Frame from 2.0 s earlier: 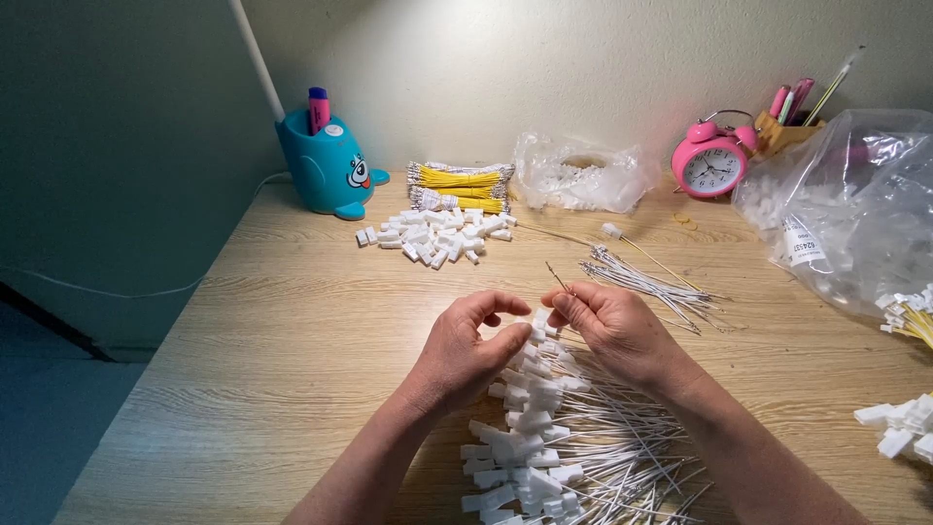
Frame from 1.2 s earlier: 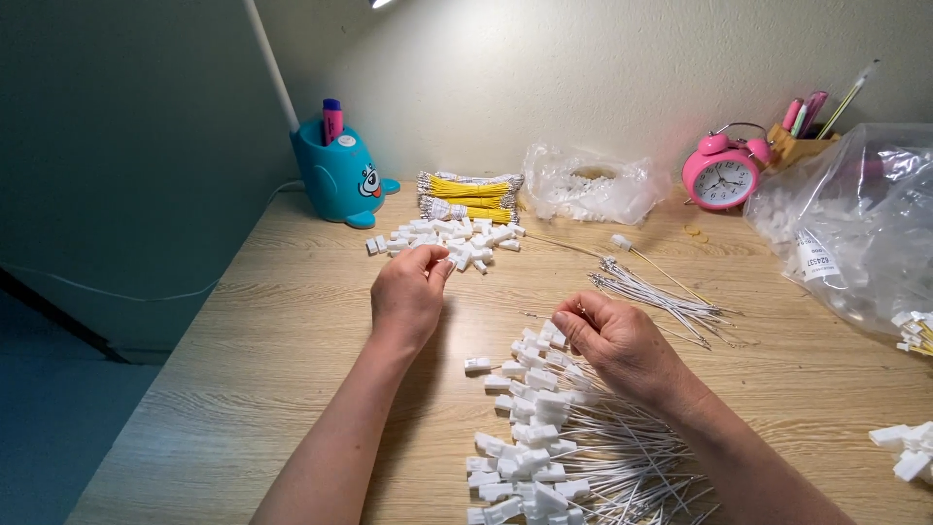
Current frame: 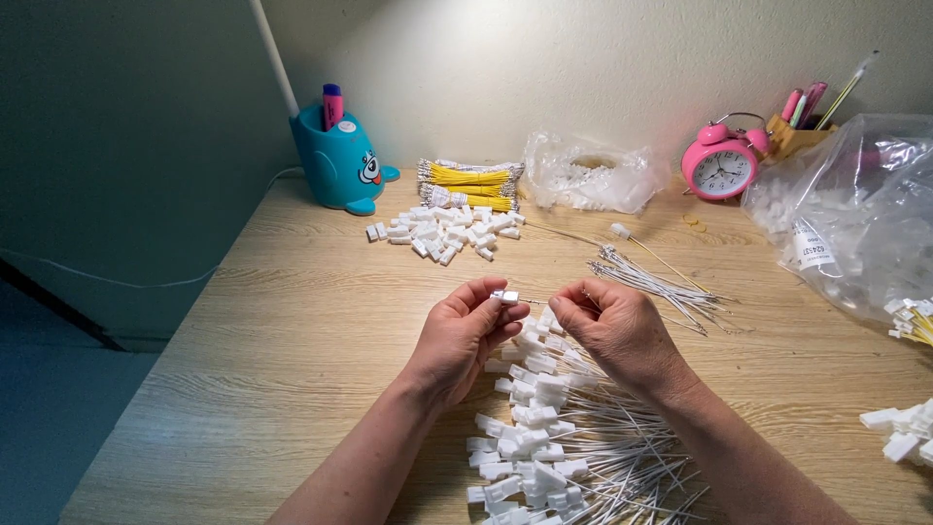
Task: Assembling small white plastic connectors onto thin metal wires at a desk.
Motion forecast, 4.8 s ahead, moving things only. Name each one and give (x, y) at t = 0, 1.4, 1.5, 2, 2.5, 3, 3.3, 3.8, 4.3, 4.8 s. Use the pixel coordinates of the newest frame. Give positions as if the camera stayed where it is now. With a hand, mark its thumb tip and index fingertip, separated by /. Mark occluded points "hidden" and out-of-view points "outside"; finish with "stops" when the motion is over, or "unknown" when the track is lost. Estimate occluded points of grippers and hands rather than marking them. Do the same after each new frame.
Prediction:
small white plastic connector: (506, 296) (521, 307) (522, 308) (525, 310) hidden hidden hidden hidden hidden hidden
small white plastic connector: hidden hidden hidden hidden hidden hidden hidden (512, 290) (543, 224) (539, 241)
thin white wire with metal tip: hidden hidden hidden hidden (581, 269) (567, 277) (547, 291) (541, 303) (570, 277) (588, 263)
left hand: (499, 300)/(506, 283) (528, 314)/(524, 295) (529, 314)/(525, 296) (533, 319)/(530, 298) (478, 259)/(475, 251) (469, 256)/(458, 248) (467, 269)/(474, 252) (511, 291)/(506, 281) (504, 274)/(510, 258) (531, 236)/(530, 239)
right hand: (555, 305)/(551, 308) (544, 311)/(545, 313) (544, 311)/(545, 312) (557, 307)/(553, 321) (579, 279)/(582, 288) (571, 283)/(570, 290) (560, 298)/(557, 302) (552, 308)/(553, 314) (586, 286)/(579, 291) (603, 271)/(596, 274)

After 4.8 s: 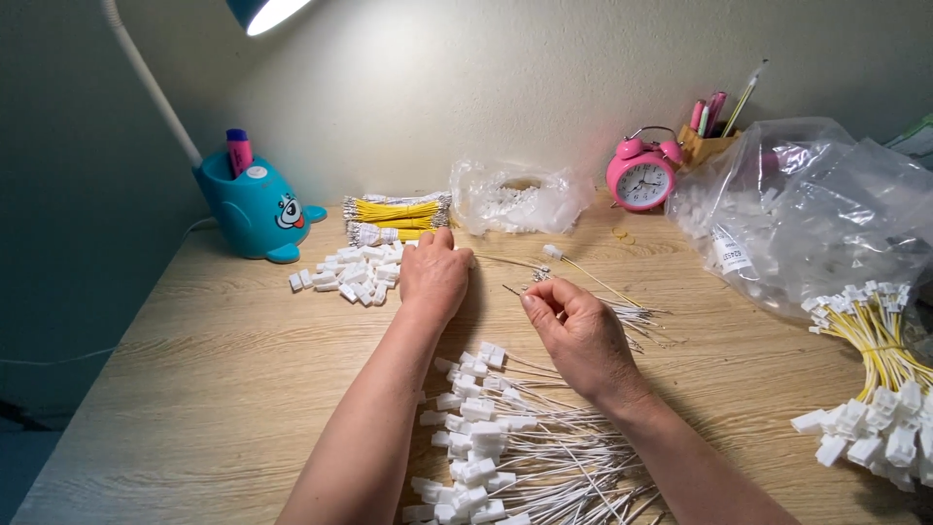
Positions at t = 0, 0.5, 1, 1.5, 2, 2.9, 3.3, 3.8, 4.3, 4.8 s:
small white plastic connector: (463, 275) (459, 298) (433, 321) (407, 344) (452, 336) (463, 338) (468, 340) (471, 342) (469, 344) hidden
thin white wire with metal tip: (515, 292) (487, 308) (478, 322) (469, 335) (489, 342) (486, 345) (483, 346) (486, 345) (485, 348) hidden
left hand: (466, 263)/(466, 266) (457, 305)/(454, 276) (428, 323)/(431, 309) (410, 337)/(407, 328) (448, 340)/(446, 316) (456, 342)/(460, 318) (462, 344)/(468, 321) (467, 344)/(471, 322) (466, 347)/(468, 326) (532, 390)/(537, 361)
right hand: (530, 299)/(524, 302) (499, 316)/(492, 320) (487, 328)/(487, 336) (481, 341)/(483, 350) (501, 344)/(507, 364) (495, 345)/(497, 349) (491, 347)/(495, 355) (488, 349)/(493, 355) (484, 350)/(489, 356) (600, 276)/(583, 264)

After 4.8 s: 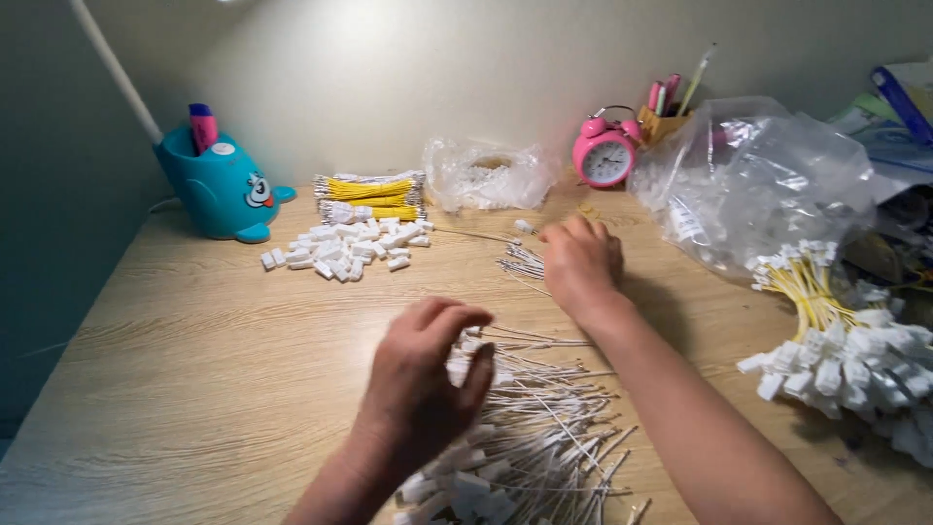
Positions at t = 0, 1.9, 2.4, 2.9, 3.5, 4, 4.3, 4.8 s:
bundle of thin white wires: (528, 261) (527, 273) (495, 246) (457, 270) (468, 263) (473, 269) stops
left hand: (486, 351)/(490, 323) (640, 491)/(659, 429) (347, 232)/(370, 219) (383, 238)/(413, 233) (433, 271)/(438, 278) (428, 276)/(433, 282) (429, 279)/(432, 282) (435, 283)/(441, 288)
right hand: (556, 251)/(540, 241) (546, 285)/(557, 285) (509, 265)/(506, 260) (453, 276)/(469, 298) (461, 272)/(475, 289) (461, 283)/(461, 285) (460, 285)/(466, 293) (463, 290)/(464, 288)

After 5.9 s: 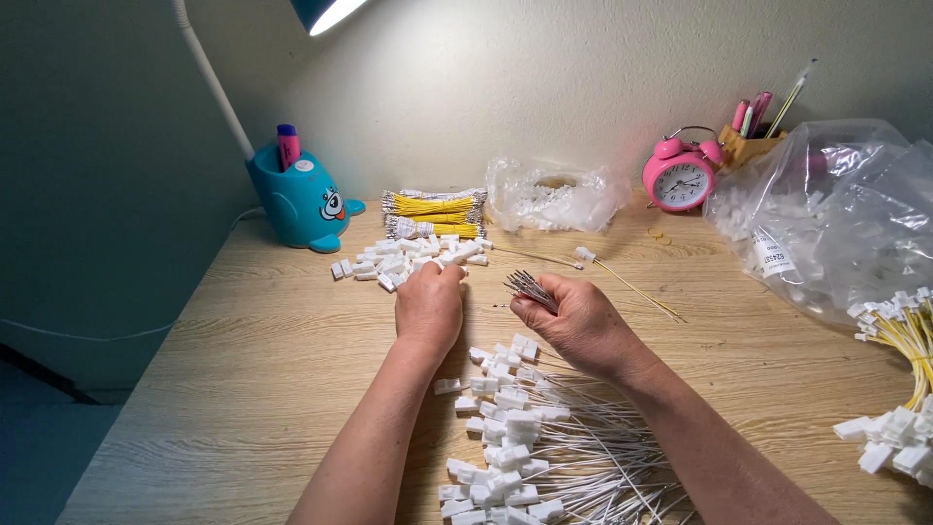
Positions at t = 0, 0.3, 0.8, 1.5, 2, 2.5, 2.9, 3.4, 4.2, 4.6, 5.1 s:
small white plastic connector: hidden (469, 292) (474, 309) (480, 310) (482, 306) (487, 309) (493, 312) (487, 332) hidden hidden hidden
bundle of thin white wires: (536, 292) (528, 299) (527, 303) (524, 306) (530, 303) (527, 306) (525, 309) (541, 290) (522, 319) (523, 319) (541, 302)
thin white wire with metal tip: (503, 306) (495, 310) (494, 316) (496, 315) (503, 310) (503, 312) (505, 317) (515, 338) hidden hidden hidden
left hand: (455, 285)/(455, 283) (474, 298)/(471, 286) (463, 296)/(468, 299) (468, 294)/(471, 306) (467, 294)/(473, 299) (474, 299)/(481, 300) (479, 303)/(483, 302) (489, 325)/(485, 326) (503, 316)/(502, 307) (511, 317)/(509, 312) (489, 309)/(491, 314)
right hand: (519, 306)/(519, 310) (513, 309)/(521, 317) (508, 319)/(522, 321) (516, 320)/(528, 320) (522, 318)/(527, 314) (515, 320)/(523, 317) (511, 324)/(514, 315) (525, 297)/(528, 321) (499, 325)/(524, 358) (502, 323)/(522, 356) (515, 318)/(523, 322)

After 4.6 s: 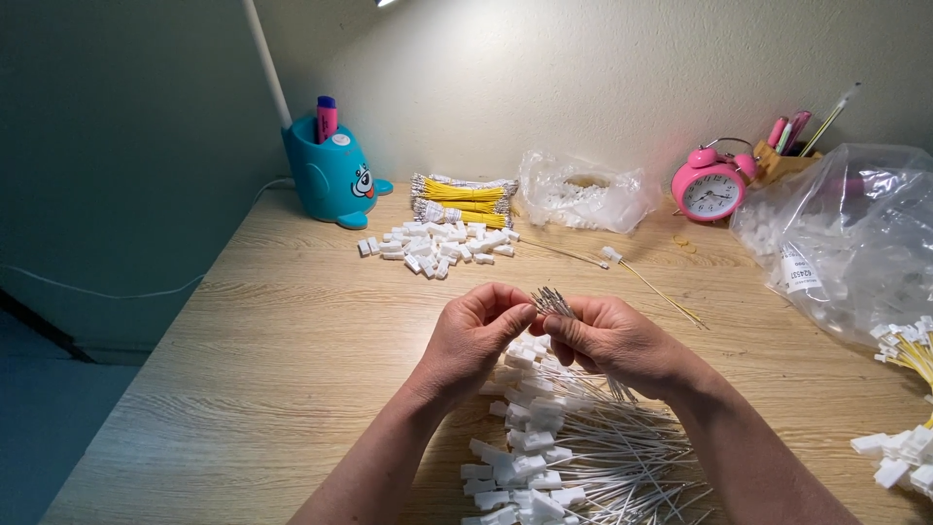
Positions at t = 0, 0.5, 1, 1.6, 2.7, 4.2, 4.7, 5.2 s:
bundle of thin white wires: (560, 309) (575, 295) (582, 287) (585, 282) (577, 298) (558, 308) (576, 296) (556, 315)
thin white wire with metal tip: hidden (536, 305) (549, 295) (551, 292) (539, 311) (537, 324) hidden hidden
left hand: (547, 306)/(544, 302) (522, 297)/(522, 303) (470, 264)/(472, 255) (494, 266)/(495, 263) (512, 312)/(522, 299) (523, 315)/(531, 303) (525, 347)/(532, 348) (533, 314)/(532, 304)
right hand: (538, 312)/(554, 346) (548, 308)/(554, 313) (563, 294)/(572, 310) (565, 292)/(568, 307) (559, 316)/(562, 322) (538, 322)/(547, 336) (554, 304)/(570, 337) (531, 324)/(558, 357)

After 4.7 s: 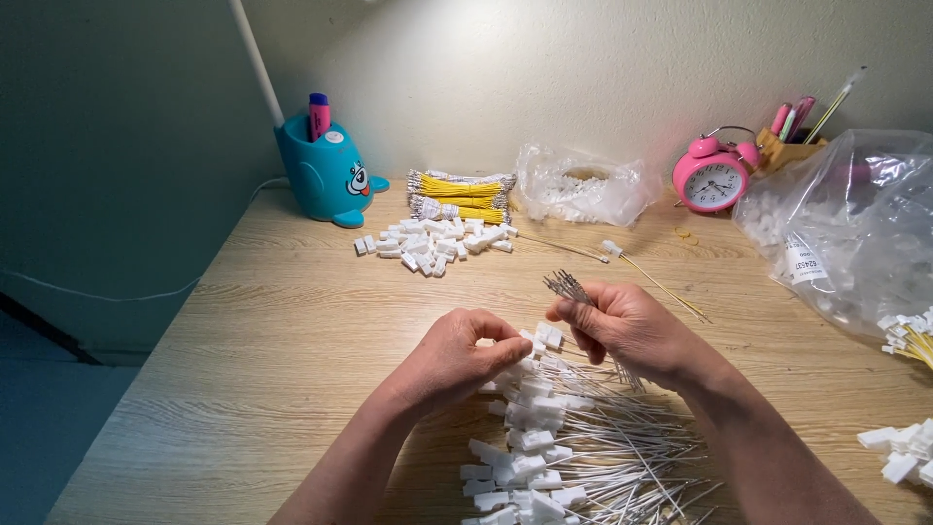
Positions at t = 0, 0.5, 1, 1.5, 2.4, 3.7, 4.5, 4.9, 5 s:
bundle of thin white wires: (574, 293) (554, 312) (552, 309) (566, 294) (615, 246) (584, 288) (578, 291) stops
thin white wire with metal tip: hidden hidden hidden (531, 307) (576, 252) (546, 304) stops
left hand: (523, 345)/(531, 346) (531, 312)/(530, 301) (524, 295)/(525, 298) (516, 296)/(521, 306) (477, 241)/(478, 243) (510, 305)/(518, 286) stops
right hand: (553, 302)/(569, 334) (530, 322)/(558, 355) (533, 318)/(554, 349) (541, 301)/(550, 320) (599, 253)/(597, 280) (565, 302)/(574, 324) (559, 313)/(566, 326) stops

